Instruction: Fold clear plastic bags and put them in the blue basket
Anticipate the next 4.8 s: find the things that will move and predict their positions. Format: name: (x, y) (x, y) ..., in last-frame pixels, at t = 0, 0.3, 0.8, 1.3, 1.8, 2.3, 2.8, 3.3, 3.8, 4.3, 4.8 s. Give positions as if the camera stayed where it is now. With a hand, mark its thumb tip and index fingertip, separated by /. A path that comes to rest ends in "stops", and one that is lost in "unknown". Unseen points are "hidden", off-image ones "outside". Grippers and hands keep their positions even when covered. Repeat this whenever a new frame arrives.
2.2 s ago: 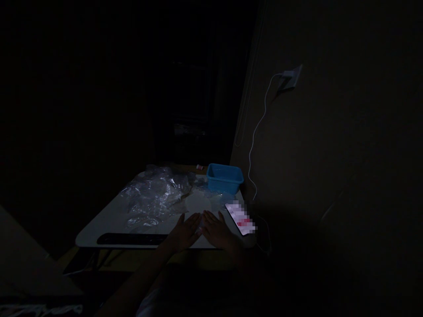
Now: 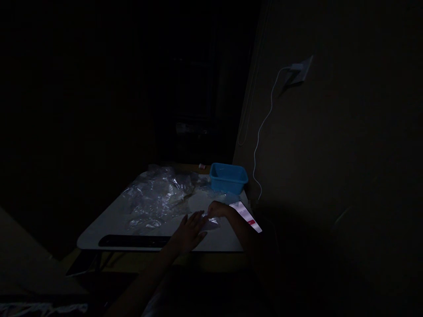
small folded clear plastic bag: (209, 222) (203, 206) (208, 220) (204, 222) (204, 221) (208, 221) (207, 221) (205, 222) (208, 220) (207, 222) (209, 218)
left hand: (205, 234)/(207, 217) (190, 215)/(188, 204) (200, 226)/(202, 214) (203, 232)/(206, 217) stops
right hand: (209, 218)/(209, 219) (211, 203)/(209, 203) (218, 226)/(212, 217) (203, 231)/(205, 214) (203, 231)/(204, 216) (211, 224)/(216, 212) (207, 229)/(208, 216) (204, 231)/(205, 216) (208, 226)/(213, 214) (207, 229)/(209, 217) (203, 241)/(201, 230)

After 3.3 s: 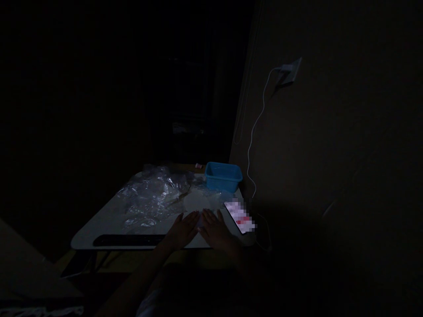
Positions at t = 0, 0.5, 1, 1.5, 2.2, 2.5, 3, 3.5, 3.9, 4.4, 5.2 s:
left hand: (199, 230)/(202, 216) (199, 229)/(202, 216) (199, 229)/(201, 216) (198, 227)/(202, 217) (199, 227)/(202, 217) (198, 227)/(202, 217) (199, 227)/(202, 217) (199, 228)/(201, 216) (199, 228)/(202, 216) (198, 230)/(202, 221) (191, 224)/(196, 217)
right hand: (199, 228)/(200, 214) (203, 223)/(208, 212) (202, 227)/(204, 214) (198, 238)/(196, 227) (203, 232)/(200, 226) (209, 227)/(208, 222) (210, 230)/(207, 225) (201, 227)/(202, 212) (208, 223)/(212, 209) (215, 223)/(211, 210) (204, 226)/(202, 212)

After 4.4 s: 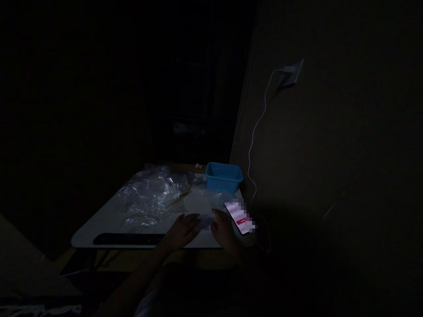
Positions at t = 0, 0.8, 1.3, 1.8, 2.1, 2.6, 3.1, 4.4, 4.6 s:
left hand: (198, 230)/(202, 221) (191, 224)/(196, 217) (193, 224)/(196, 213) (199, 218)/(198, 217) (198, 216)/(197, 215) (200, 210)/(197, 211) (202, 213)/(200, 217) (203, 227)/(204, 219) (203, 227)/(205, 219)
right hand: (215, 224)/(211, 210) (204, 226)/(202, 212) (209, 228)/(204, 213) (211, 228)/(207, 207) (210, 223)/(208, 208) (209, 219)/(208, 221) (208, 221)/(206, 218) (208, 226)/(205, 219) (207, 227)/(206, 223)

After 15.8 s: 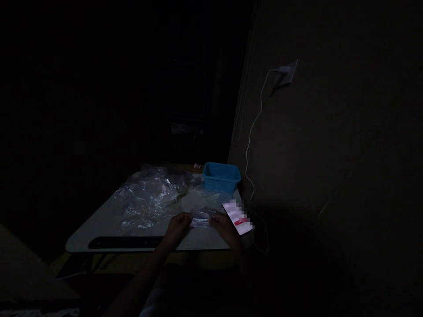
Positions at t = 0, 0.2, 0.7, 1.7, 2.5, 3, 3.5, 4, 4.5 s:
small folded clear plastic bag: (202, 218) (202, 218) (201, 220) (202, 224) (202, 224) (201, 223) (195, 210) (171, 181) (184, 188)
blue plastic basket: (222, 177) (222, 177) (222, 177) (222, 177) (222, 177) (222, 177) (219, 177) (216, 165) (197, 204)
left hand: (193, 217)/(192, 219) (193, 217)/(192, 219) (195, 217)/(193, 220) (194, 218)/(193, 221) (193, 218)/(194, 220) (190, 215)/(191, 218) (184, 204)/(184, 207) (159, 178)/(159, 179) (171, 181)/(172, 183)
right hand: (209, 220)/(208, 223) (209, 219)/(209, 223) (209, 219)/(206, 221) (209, 219)/(208, 221) (209, 220)/(207, 220) (211, 212)/(207, 211) (231, 182)/(226, 180) (224, 180)/(222, 180) (213, 217)/(210, 216)

